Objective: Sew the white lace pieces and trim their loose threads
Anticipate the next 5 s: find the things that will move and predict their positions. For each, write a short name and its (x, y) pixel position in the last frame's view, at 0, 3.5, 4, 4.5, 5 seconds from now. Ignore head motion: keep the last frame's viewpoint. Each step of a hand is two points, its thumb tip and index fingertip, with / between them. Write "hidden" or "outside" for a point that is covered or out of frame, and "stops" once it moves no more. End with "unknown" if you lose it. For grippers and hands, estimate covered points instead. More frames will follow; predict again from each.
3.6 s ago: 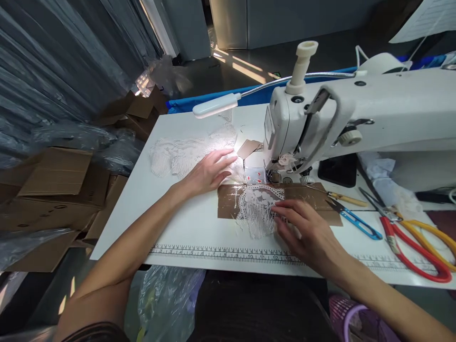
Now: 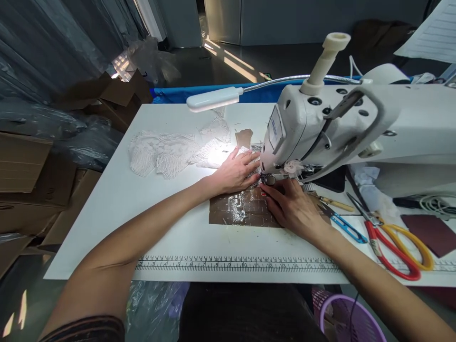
white fringed lace piece: hidden hidden (159, 159) (166, 177) (164, 179)

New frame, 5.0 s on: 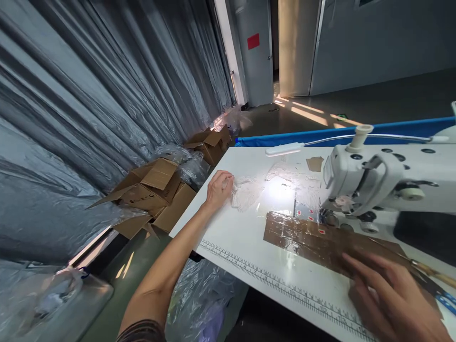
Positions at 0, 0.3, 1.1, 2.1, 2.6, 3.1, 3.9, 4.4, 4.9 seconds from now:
white fringed lace piece: (239, 193) (311, 256) (339, 250) (295, 232) (300, 233) (296, 232) (297, 231) (298, 238) (306, 233)
left hand: (232, 179)/(235, 179) (324, 278)/(329, 259) (300, 232)/(309, 222) (301, 234)/(291, 210) (301, 232)/(288, 209) (297, 228)/(286, 207) (294, 224)/(285, 203) (310, 233)/(315, 226) (316, 230)/(320, 221)

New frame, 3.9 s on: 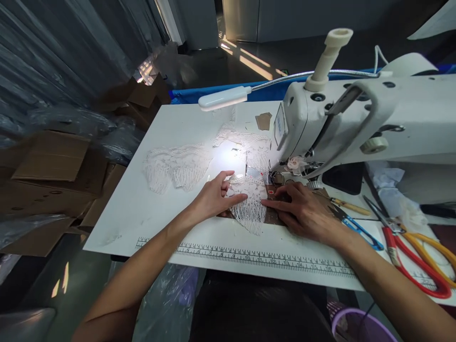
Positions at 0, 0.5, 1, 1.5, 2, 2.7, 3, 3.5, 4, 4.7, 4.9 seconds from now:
white fringed lace piece: (249, 200) (250, 206) (257, 199) (259, 199) (259, 200) (262, 199) (264, 192) (260, 185) stops
left hand: (245, 196)/(235, 173) (260, 200)/(264, 191) (266, 196)/(268, 184) (265, 195)/(270, 184) (265, 196)/(270, 184) (266, 194)/(269, 186) (268, 191)/(268, 181) (264, 170)/(263, 163) (243, 201)/(253, 188) (264, 202)/(262, 203) (267, 205)/(267, 199)
right hand: (278, 213)/(261, 204) (279, 212)/(261, 204) (281, 208)/(265, 198) (280, 206)/(267, 197) (281, 208)/(266, 197) (281, 204)/(269, 193) (279, 199)/(269, 188) (298, 200)/(285, 185) (264, 300)/(253, 266) (282, 209)/(279, 202) (273, 205)/(272, 200)

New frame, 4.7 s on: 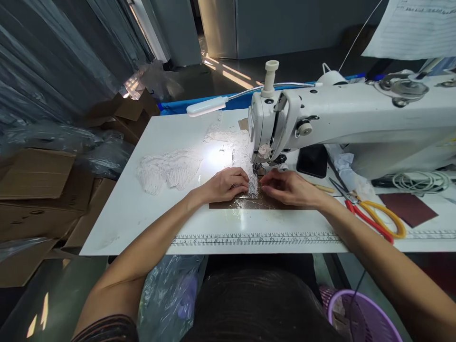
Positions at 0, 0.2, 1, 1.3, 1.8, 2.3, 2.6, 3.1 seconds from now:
white fringed lace piece: (247, 178) (245, 176) (246, 174) (246, 173) (246, 173) (245, 169) (244, 164) (241, 161)
left hand: (248, 189)/(248, 192) (252, 192)/(251, 187) (251, 192)/(253, 192) (251, 194)/(251, 195) (250, 198)/(252, 197) (250, 202)/(252, 196) (250, 199)/(254, 189) (249, 196)/(253, 182)
right hand: (263, 193)/(261, 188) (256, 191)/(256, 188) (267, 192)/(255, 186) (266, 189)/(254, 180) (266, 190)/(254, 184) (266, 190)/(255, 184) (265, 187)/(255, 179) (264, 187)/(255, 178)

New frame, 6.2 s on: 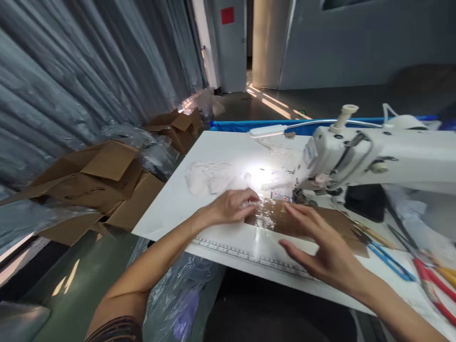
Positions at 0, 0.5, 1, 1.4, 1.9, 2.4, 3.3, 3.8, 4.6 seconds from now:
white fringed lace piece: (280, 181) (280, 181) (284, 173) (286, 171) (290, 169) stops
white fringed lace piece: (261, 209) (290, 226) (291, 224) (292, 224) (295, 220) (283, 217) stops
left hand: (254, 207)/(256, 204) (282, 198)/(283, 191) (282, 178)/(287, 172) (282, 177)/(286, 170) (284, 196)/(285, 194) (291, 211)/(285, 202) (281, 213)/(275, 197) (284, 213)/(275, 197) (278, 215)/(275, 198)
right hand: (289, 248)/(285, 207) (309, 225)/(304, 228) (314, 210)/(310, 217) (317, 215)/(314, 219) (316, 213)/(316, 211) (292, 204)/(287, 200) (307, 218)/(293, 207) (307, 221)/(292, 210) (304, 229)/(288, 222)

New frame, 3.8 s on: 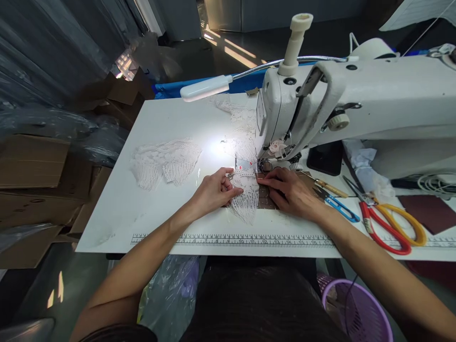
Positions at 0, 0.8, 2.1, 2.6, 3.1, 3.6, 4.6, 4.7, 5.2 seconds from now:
white fringed lace piece: (245, 195) (244, 194) (249, 189) (250, 187) (250, 187) (251, 183) (247, 171) stops
left hand: (245, 190)/(237, 173) (240, 194)/(237, 175) (255, 184)/(259, 173) (254, 185)/(259, 173) (255, 183)/(259, 172) (254, 179)/(259, 177) (244, 153)/(246, 147) (245, 163)/(248, 154) (255, 187)/(253, 190)
right hand: (270, 192)/(256, 184) (268, 200)/(252, 197) (269, 193)/(256, 187) (270, 192)/(255, 184) (270, 192)/(255, 185) (268, 187)/(256, 178) (274, 187)/(262, 172) (278, 187)/(265, 172) (262, 198)/(260, 189)

